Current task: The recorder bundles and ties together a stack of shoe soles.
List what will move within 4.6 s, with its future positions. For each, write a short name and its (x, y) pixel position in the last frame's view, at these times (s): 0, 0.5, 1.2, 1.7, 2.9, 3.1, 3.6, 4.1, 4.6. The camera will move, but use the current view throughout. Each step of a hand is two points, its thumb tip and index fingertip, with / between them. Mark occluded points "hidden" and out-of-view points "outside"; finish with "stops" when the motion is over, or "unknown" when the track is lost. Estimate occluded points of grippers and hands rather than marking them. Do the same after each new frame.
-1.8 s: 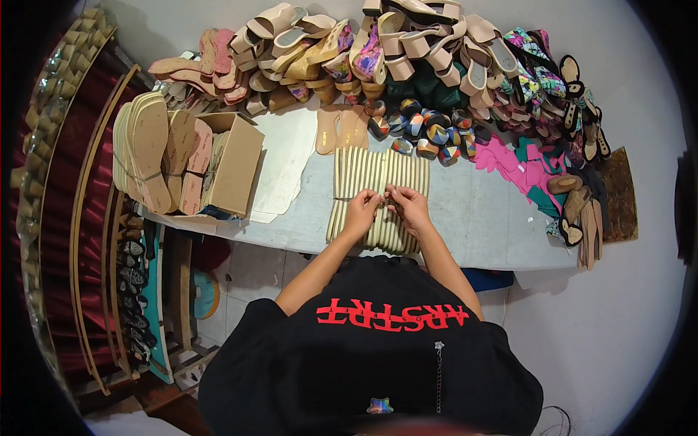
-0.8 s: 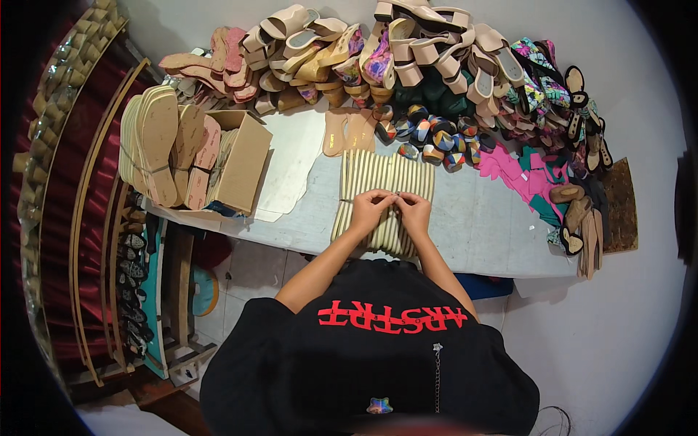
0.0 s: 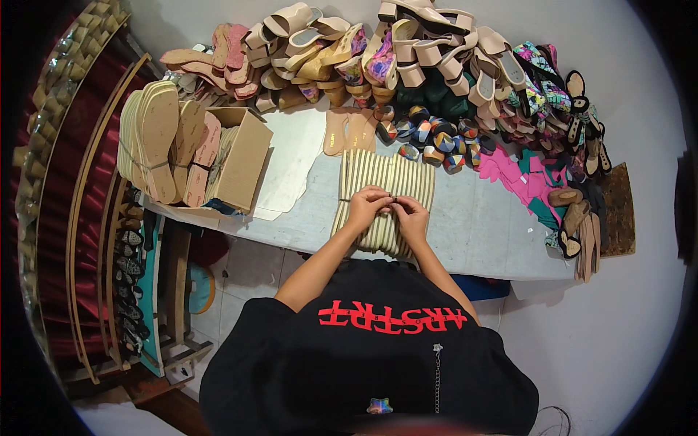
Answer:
black tying string: (392, 201) (389, 199) (389, 203) (389, 203) (392, 200) (392, 200) (391, 201) (388, 205) (410, 215)
left hand: (388, 200)/(389, 197) (387, 201)/(389, 196) (387, 202)/(387, 196) (386, 203)/(388, 200) (389, 199)/(387, 197) (388, 199)/(386, 196) (384, 202)/(383, 199) (379, 213)/(378, 212) (328, 193)/(329, 195)
right hand: (396, 203)/(397, 200) (396, 203)/(395, 200) (395, 205)/(395, 202) (393, 204)/(392, 199) (394, 201)/(396, 198) (392, 199)/(395, 198) (393, 198)/(395, 188) (402, 196)/(403, 192) (412, 207)/(442, 196)

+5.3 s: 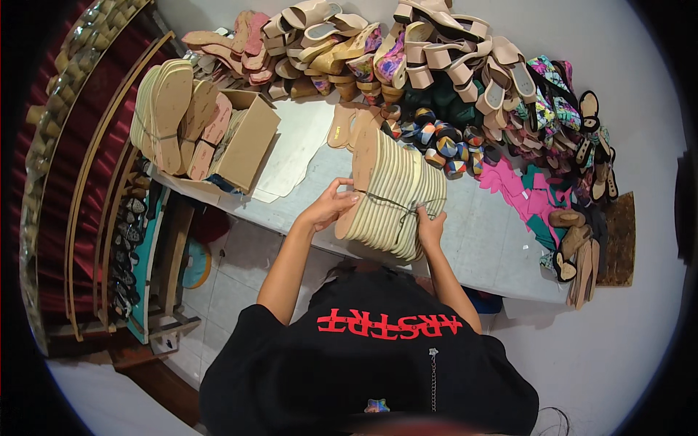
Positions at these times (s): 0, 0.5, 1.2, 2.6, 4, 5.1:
stack of cream-edged shoe soles: (390, 194) (356, 185) (198, 98) (213, 109) (213, 112) (231, 108)
cardboard box of soles: (231, 143) (231, 143) (231, 143) (231, 143) (231, 143) (215, 187)
left hand: (357, 200)/(353, 182) (342, 197)/(358, 193) (166, 83)/(181, 75) (176, 153)/(167, 111) (199, 187)/(200, 194) (142, 166)/(148, 164)
right hand: (419, 206)/(439, 211) (387, 198)/(391, 200) (225, 111)/(240, 118) (260, 113)/(266, 101) (233, 104)/(253, 76) (243, 144)/(258, 139)

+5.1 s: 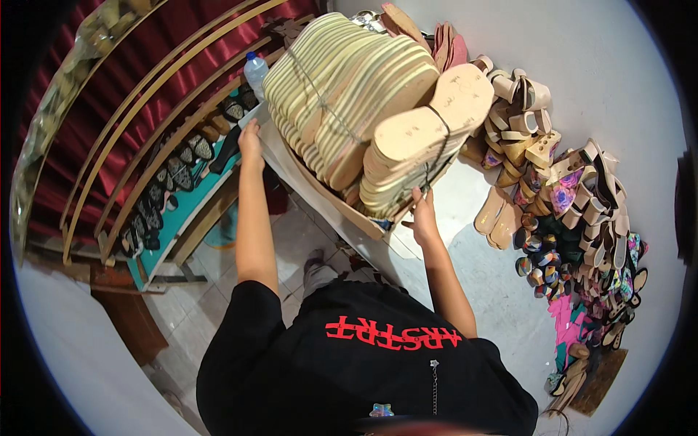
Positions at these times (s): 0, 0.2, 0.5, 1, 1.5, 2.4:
stack of cream-edged shoe soles: (423, 140) (438, 152) (466, 163) (472, 166) (482, 161) (387, 108)
cardboard box of soles: (347, 205) (336, 200) (338, 198) (338, 196) (330, 194) (289, 168)
large bundle of soles with grey twine: (336, 96) (340, 96) (347, 92) (350, 91) (340, 82) (283, 69)
left hand: (252, 120)/(257, 119) (264, 98)/(272, 99) (302, 91)/(314, 96) (314, 91)/(328, 98) (295, 87)/(308, 92) (250, 94)/(263, 95)
right hand: (415, 188)/(422, 184) (419, 195)/(422, 195) (426, 218)/(430, 213) (429, 212)/(438, 203) (428, 194)/(440, 178) (368, 144)/(372, 142)

